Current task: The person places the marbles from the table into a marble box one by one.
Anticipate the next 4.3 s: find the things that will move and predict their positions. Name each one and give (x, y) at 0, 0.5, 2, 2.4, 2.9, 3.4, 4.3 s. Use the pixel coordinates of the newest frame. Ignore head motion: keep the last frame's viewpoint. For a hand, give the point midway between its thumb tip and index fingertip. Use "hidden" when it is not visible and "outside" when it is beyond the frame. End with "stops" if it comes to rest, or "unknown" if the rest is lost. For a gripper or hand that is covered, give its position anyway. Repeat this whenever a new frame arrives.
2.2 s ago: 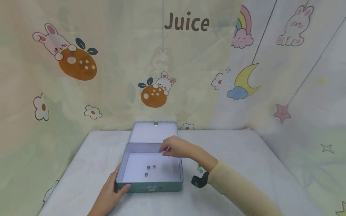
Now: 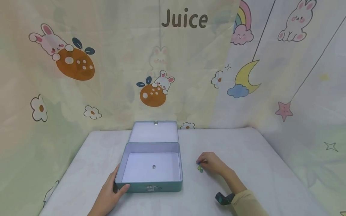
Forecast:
blue marble: (199, 163) (198, 162) (173, 154) (161, 155) (154, 158) (153, 158) (153, 161)
right hand: (200, 165) (199, 164) (173, 156) (162, 158) (154, 161) stops

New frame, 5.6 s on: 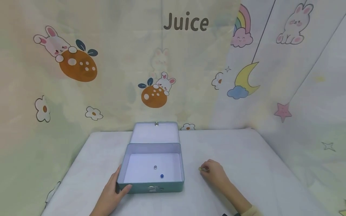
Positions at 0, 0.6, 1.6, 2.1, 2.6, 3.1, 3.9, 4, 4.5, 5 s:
green marble: hidden hidden (199, 173) (197, 171) (188, 157) (170, 157) (154, 161) (153, 161) (155, 164) (156, 165)
right hand: (202, 172) (202, 173) (201, 177) (198, 173) (189, 158) (171, 160) (156, 163) (156, 165) (156, 167) (168, 151)

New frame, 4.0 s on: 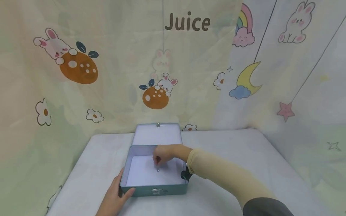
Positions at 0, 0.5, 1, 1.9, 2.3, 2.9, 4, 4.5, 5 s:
yellow marble: (203, 170) (203, 170) (203, 170) (201, 170) (202, 171) (201, 170) (180, 149) (162, 150) (157, 156)
right hand: (158, 167) (158, 169) (171, 153) (202, 174) (202, 174) (201, 173) (181, 152) (162, 153) (158, 159)

